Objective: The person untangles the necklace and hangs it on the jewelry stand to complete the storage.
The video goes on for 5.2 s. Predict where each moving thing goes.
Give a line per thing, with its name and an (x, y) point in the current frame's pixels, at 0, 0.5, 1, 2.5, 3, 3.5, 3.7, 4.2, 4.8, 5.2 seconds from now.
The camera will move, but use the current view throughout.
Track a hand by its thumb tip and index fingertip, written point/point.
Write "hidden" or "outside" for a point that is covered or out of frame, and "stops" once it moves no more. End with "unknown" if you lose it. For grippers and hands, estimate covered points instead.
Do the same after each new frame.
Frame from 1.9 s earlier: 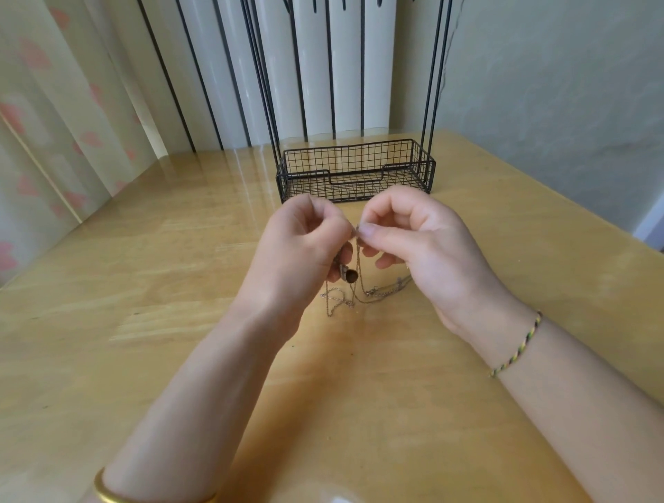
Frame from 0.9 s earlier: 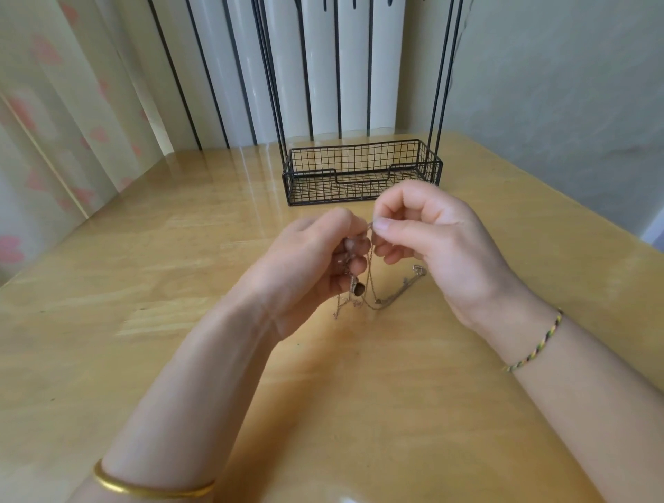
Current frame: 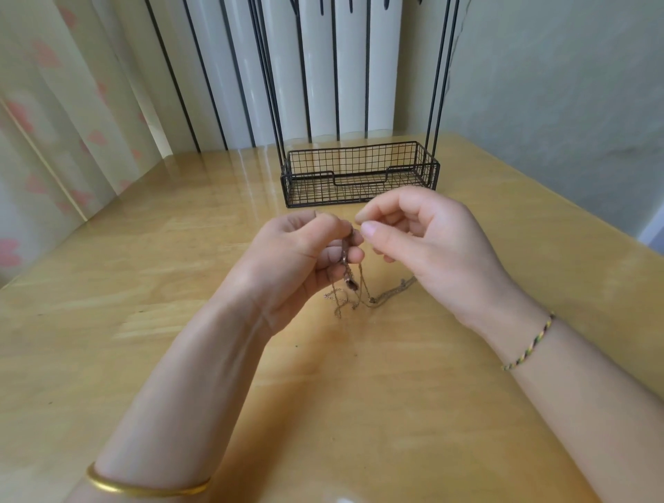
left hand: (352, 227)/(359, 235) (358, 228)/(357, 231) (360, 235)/(354, 238) (370, 239)/(369, 244) (360, 237)/(356, 249) (357, 236)/(362, 242) (357, 236)/(359, 241) (366, 243)/(364, 245) (362, 239)/(358, 245) (353, 241)/(350, 242)
right hand: (359, 230)/(355, 222) (362, 237)/(361, 235) (365, 226)/(365, 231) (368, 222)/(366, 232) (361, 229)/(347, 223) (358, 236)/(356, 234) (359, 232)/(355, 233) (368, 224)/(365, 227) (365, 227)/(364, 234) (368, 230)/(366, 235)

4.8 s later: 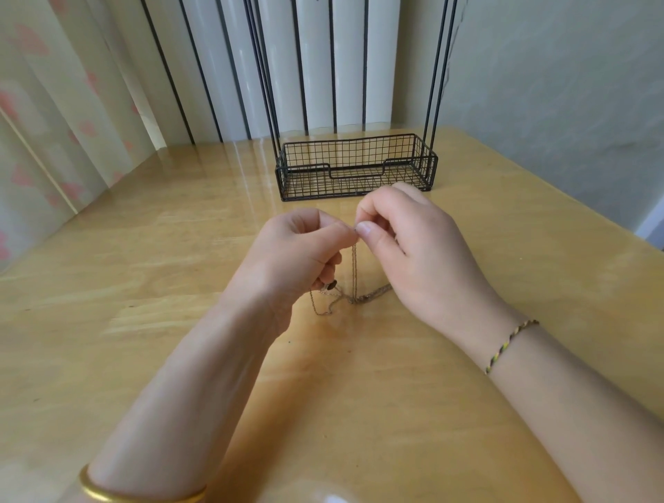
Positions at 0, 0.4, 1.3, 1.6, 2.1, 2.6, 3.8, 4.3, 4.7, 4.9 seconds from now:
thin chain necklace with pendants: (351, 284) (354, 274) (342, 257) (349, 270) (362, 254) (344, 266) (354, 230) (324, 265) (331, 252) (354, 242)
left hand: (356, 233)/(353, 238) (347, 234)/(344, 236) (318, 226)/(327, 229) (312, 225)/(318, 227) (311, 230)/(308, 234) (279, 205)/(320, 219) (256, 234)/(243, 170) (286, 212)/(288, 197) (294, 207)/(292, 225) (334, 229)/(326, 239)
right hand: (360, 220)/(359, 227) (363, 223)/(360, 228) (384, 216)/(390, 203) (354, 243)/(364, 255) (409, 191)/(437, 189) (387, 210)/(390, 240) (458, 174)/(462, 185) (348, 262)/(367, 259) (365, 232)/(366, 241) (386, 217)/(386, 228)

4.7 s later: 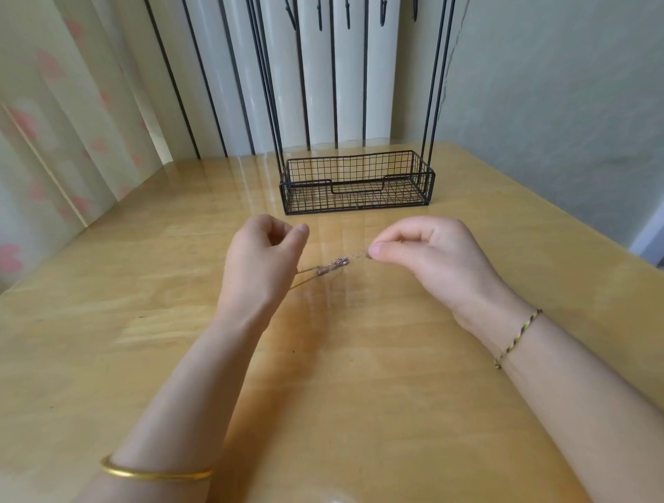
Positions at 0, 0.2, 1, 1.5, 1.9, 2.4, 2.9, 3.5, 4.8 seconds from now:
thin chain necklace with pendants: (334, 265) (355, 255) (360, 234) (378, 229) (358, 246) (339, 249) (344, 252) (369, 258) (368, 239)
left hand: (299, 223)/(296, 240) (337, 243)/(329, 252) (291, 217)/(316, 242) (299, 263)/(287, 225) (368, 251)/(376, 230) (328, 234)/(336, 227) (319, 206)/(327, 204) (358, 214)/(347, 198) (272, 211)/(281, 219)
right hand: (366, 246)/(367, 255) (385, 232)/(385, 243) (404, 227)/(409, 236) (423, 208)/(429, 213) (382, 212)/(372, 220) (400, 219)/(398, 232) (407, 247)/(402, 255) (393, 228)/(389, 223) (417, 215)/(411, 203)

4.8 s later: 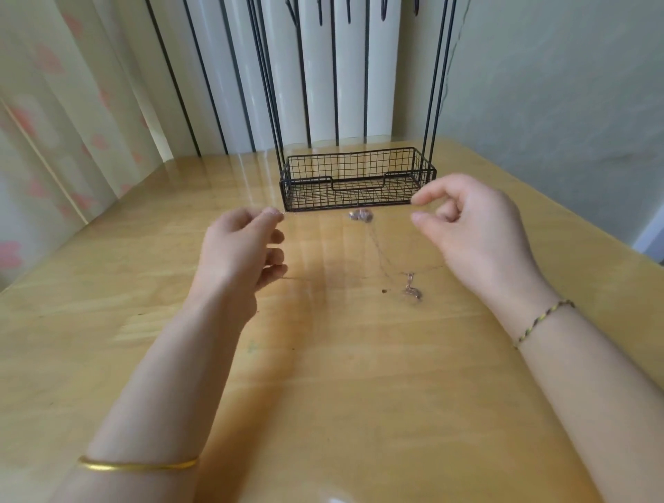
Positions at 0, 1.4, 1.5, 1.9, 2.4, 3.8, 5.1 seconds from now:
thin chain necklace with pendants: (368, 236) (355, 267) (356, 260) (364, 202) (382, 198) (374, 227) (363, 241)
left hand: (272, 207)/(281, 216) (317, 195)/(332, 232) (314, 182)/(334, 221) (334, 93)/(368, 124) (371, 66)/(409, 141) (305, 112)/(349, 164) (327, 163)/(350, 243)
right hand: (418, 212)/(411, 200) (396, 211)/(380, 220) (411, 196)/(395, 204) (441, 157)/(413, 170) (453, 153)/(404, 173) (432, 168)/(398, 200) (418, 160)/(407, 212)

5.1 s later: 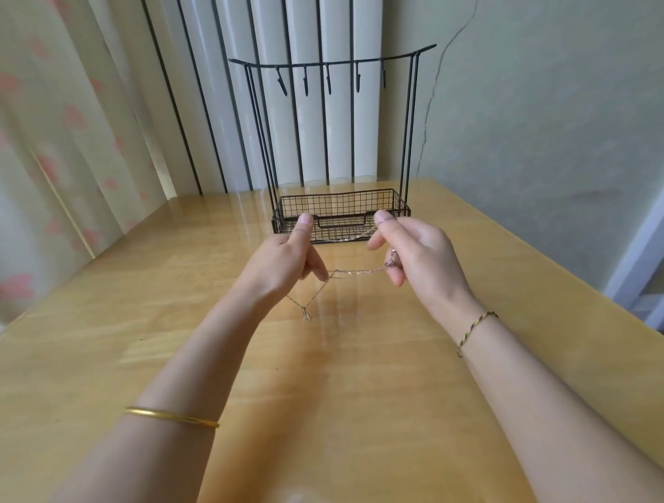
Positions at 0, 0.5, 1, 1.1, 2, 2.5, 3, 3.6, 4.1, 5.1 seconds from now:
thin chain necklace with pendants: (337, 274) (333, 271) (328, 271) (321, 273) (358, 281) (343, 263) (356, 226) (342, 247) (329, 259) (335, 256)
left hand: (307, 210)/(328, 275) (301, 196)/(319, 272) (206, 203)/(265, 233) (203, 216)/(262, 235) (276, 202)/(358, 273) (287, 170)/(368, 212) (309, 114)/(393, 170) (272, 162)/(342, 190) (258, 237)/(308, 230) (274, 199)/(327, 207)
right hand: (378, 209)/(374, 250) (376, 239)/(367, 252) (376, 263)/(372, 272) (376, 258)/(373, 269) (400, 230)/(391, 234) (376, 280)/(364, 272) (333, 287)/(342, 279) (374, 256)/(372, 255) (392, 255)/(395, 258) (368, 273)/(355, 274)

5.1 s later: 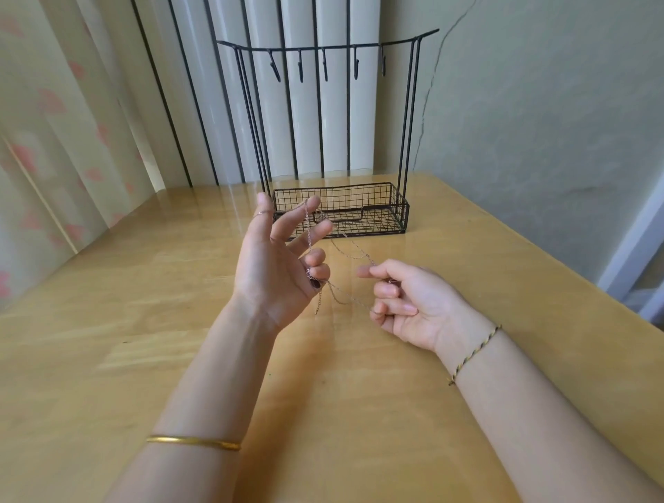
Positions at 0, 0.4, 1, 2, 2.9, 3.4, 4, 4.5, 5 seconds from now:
thin chain necklace with pendants: (332, 254) (331, 256) (340, 258) (336, 263) (355, 272) (362, 307) (372, 304) (362, 297) (357, 296)
left hand: (267, 192)/(324, 202) (262, 198)/(314, 209) (267, 208)/(315, 216) (263, 209)/(313, 228) (277, 240)/(303, 246) (298, 298)/(312, 291) (329, 313)/(332, 312) (342, 282)/(355, 271) (344, 279)/(352, 269)
right hand: (366, 272)/(353, 273) (378, 269)/(366, 259) (394, 260)/(387, 215) (385, 250)/(381, 254) (425, 255)/(423, 252) (418, 264)/(416, 263) (416, 276)/(410, 271) (399, 315)/(381, 307) (359, 278)/(360, 278)

